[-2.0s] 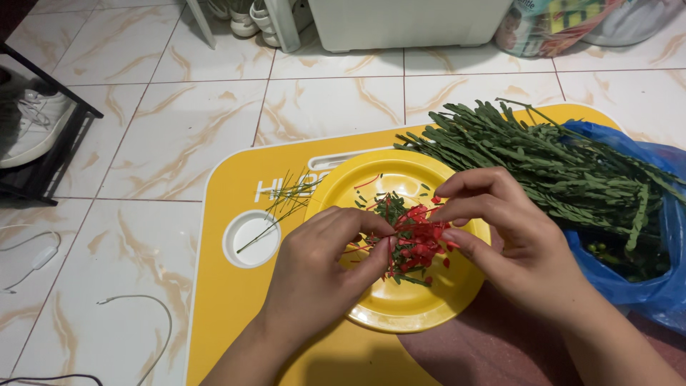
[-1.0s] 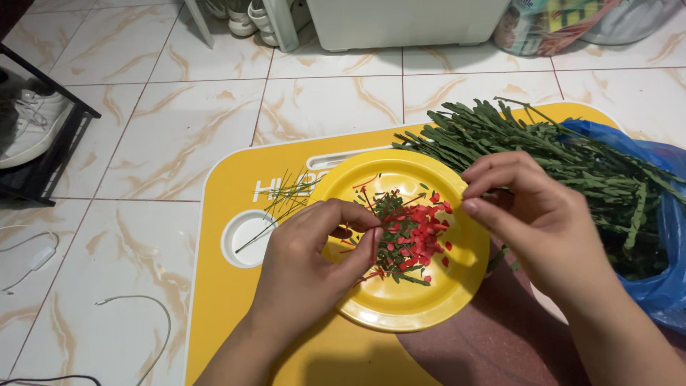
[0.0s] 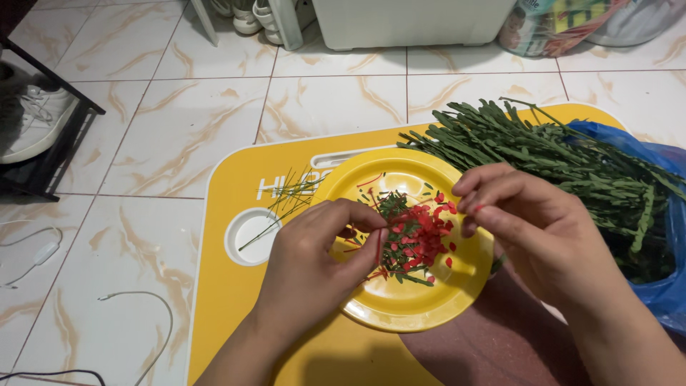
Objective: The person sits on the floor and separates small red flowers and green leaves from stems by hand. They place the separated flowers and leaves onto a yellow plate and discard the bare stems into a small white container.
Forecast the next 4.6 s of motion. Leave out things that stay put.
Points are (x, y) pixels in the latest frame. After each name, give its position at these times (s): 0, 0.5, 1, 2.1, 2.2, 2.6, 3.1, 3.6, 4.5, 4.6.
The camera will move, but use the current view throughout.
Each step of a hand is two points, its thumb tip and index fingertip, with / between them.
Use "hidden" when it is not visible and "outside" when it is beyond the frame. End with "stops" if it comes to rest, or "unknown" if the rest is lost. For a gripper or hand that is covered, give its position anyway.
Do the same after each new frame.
small red flower sprig: (394, 225) (406, 235) (413, 231) (416, 236) (411, 240) (393, 263) hidden hidden hidden hidden
left hand: (381, 239)/(373, 226) (388, 245)/(381, 232) (389, 249)/(384, 237) (396, 254)/(389, 244) (394, 254)/(387, 243) (383, 238)/(375, 211) (347, 195)/(340, 169) (372, 213)/(367, 196) (582, 226)/(582, 216) (596, 220)/(605, 202)
right hand: (482, 218)/(474, 211) (436, 251)/(448, 211) (445, 230)/(449, 215) (452, 227)/(453, 216) (461, 219)/(462, 211) (482, 199)/(477, 181) (459, 227)/(438, 205) (604, 191)/(593, 171) (637, 221)/(635, 210) (647, 216)/(641, 209)

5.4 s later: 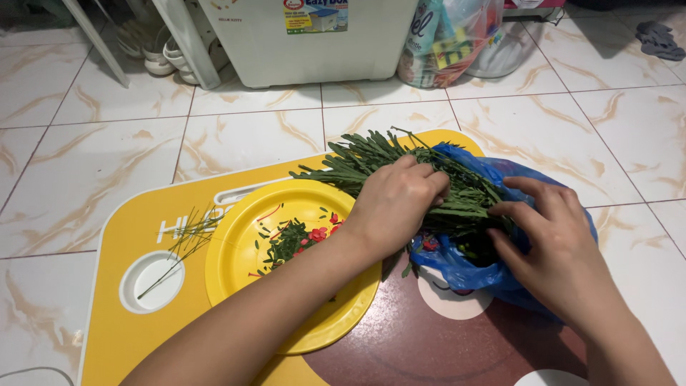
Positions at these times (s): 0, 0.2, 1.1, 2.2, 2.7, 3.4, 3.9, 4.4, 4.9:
green leafy sprig: hidden hidden hidden (496, 204) (312, 210) (287, 220) (280, 239) (281, 240) (269, 233)
left hand: (433, 196)/(435, 197) (435, 195)/(435, 196) (446, 210)/(444, 205) (435, 224)/(436, 199) (309, 241)/(307, 226) (271, 245)/(268, 220) (268, 247)/(271, 234) (270, 248)/(273, 238) (255, 240)/(256, 230)
right hand: (498, 235)/(500, 213) (496, 225)/(497, 212) (504, 229)/(509, 217) (476, 235)/(482, 233) (322, 242)/(329, 236) (318, 252)/(316, 248) (315, 253)/(315, 246) (314, 250)/(312, 232) (327, 233)/(325, 224)

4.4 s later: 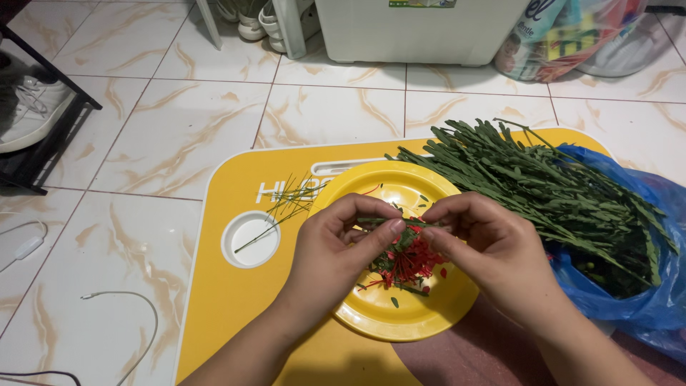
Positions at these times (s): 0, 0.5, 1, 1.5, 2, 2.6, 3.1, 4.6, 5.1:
green leafy sprig: (401, 222) (399, 213) (406, 222) (405, 222) (411, 220) (398, 207) (408, 217) stops
left hand: (396, 228)/(396, 218) (384, 218)/(383, 207) (391, 229)/(389, 218) (389, 227)/(388, 218) (390, 231)/(392, 217) (369, 213)/(369, 205) (378, 224)/(377, 212) (376, 223)/(371, 212) (374, 223)/(370, 212)
right hand: (431, 237)/(429, 218) (450, 222)/(448, 212) (441, 228)/(438, 225) (439, 231)/(440, 210) (443, 228)/(440, 219) (472, 199)/(466, 195) (439, 229)/(437, 214) (434, 240)/(428, 223) (454, 221)/(453, 214)

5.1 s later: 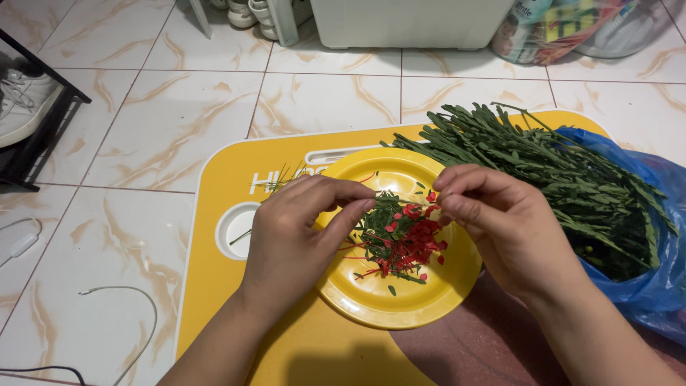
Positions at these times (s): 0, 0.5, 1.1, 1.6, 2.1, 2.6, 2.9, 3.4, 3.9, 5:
left hand: (368, 206)/(363, 195) (360, 208)/(356, 200) (368, 213)/(368, 207) (371, 217)/(372, 213) (371, 218)/(372, 216) (369, 217)/(370, 213) (368, 218)/(369, 213) (359, 206)/(359, 202) (373, 216)/(373, 212) (376, 213)/(371, 198)
right hand: (451, 203)/(450, 196) (446, 202)/(445, 184) (434, 214)/(437, 198) (441, 207)/(439, 191) (435, 211)/(437, 193) (446, 206)/(441, 200) (463, 189)/(454, 179) (442, 203)/(440, 182) (428, 215)/(432, 200) (433, 218)/(429, 200)

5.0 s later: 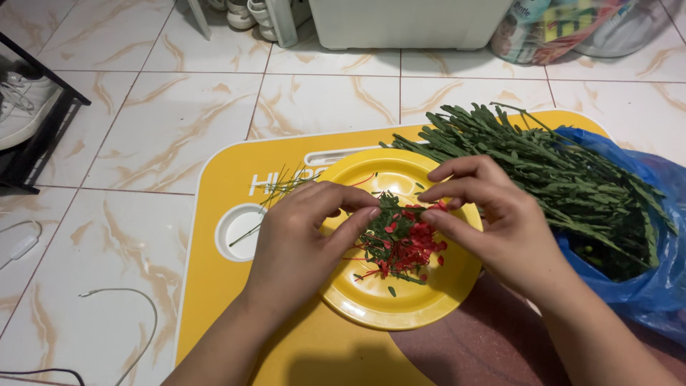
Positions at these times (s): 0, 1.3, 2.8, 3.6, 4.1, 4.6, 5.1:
left hand: (373, 217)/(368, 202) (373, 219)/(368, 205) (365, 219)/(368, 215) (371, 226)/(375, 223) (371, 227)/(376, 225) (370, 226)/(375, 222) (364, 220)/(366, 217)
right hand: (430, 221)/(427, 203) (428, 227)/(420, 215) (451, 197)/(447, 183) (423, 222)/(428, 201) (431, 221)/(428, 204) (452, 206)/(449, 200) (452, 206)/(444, 191)

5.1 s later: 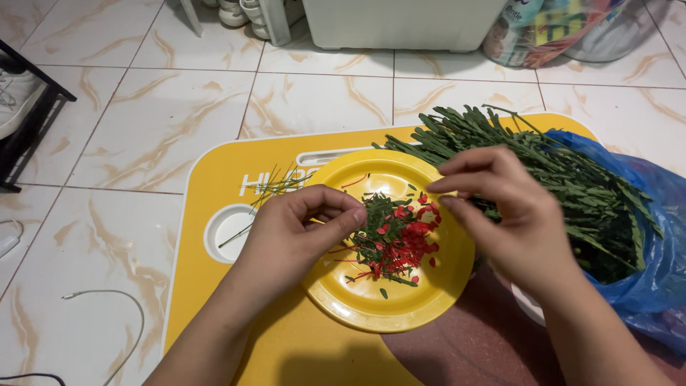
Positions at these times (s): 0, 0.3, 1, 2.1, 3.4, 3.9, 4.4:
green leafy sprig: (385, 208) (391, 216) (398, 212) (397, 210) (400, 215) (404, 213) (379, 199)
left hand: (358, 217)/(360, 215) (366, 226)/(369, 223) (368, 223)/(370, 220) (378, 223)/(372, 203) (376, 221)/(378, 219) (379, 223)/(381, 223) (360, 206)/(360, 208)
right hand: (446, 204)/(438, 189) (416, 223)/(416, 201) (433, 206)/(430, 203) (424, 221)/(418, 208) (434, 207)/(424, 200) (446, 194)/(426, 197) (458, 200)/(452, 190)

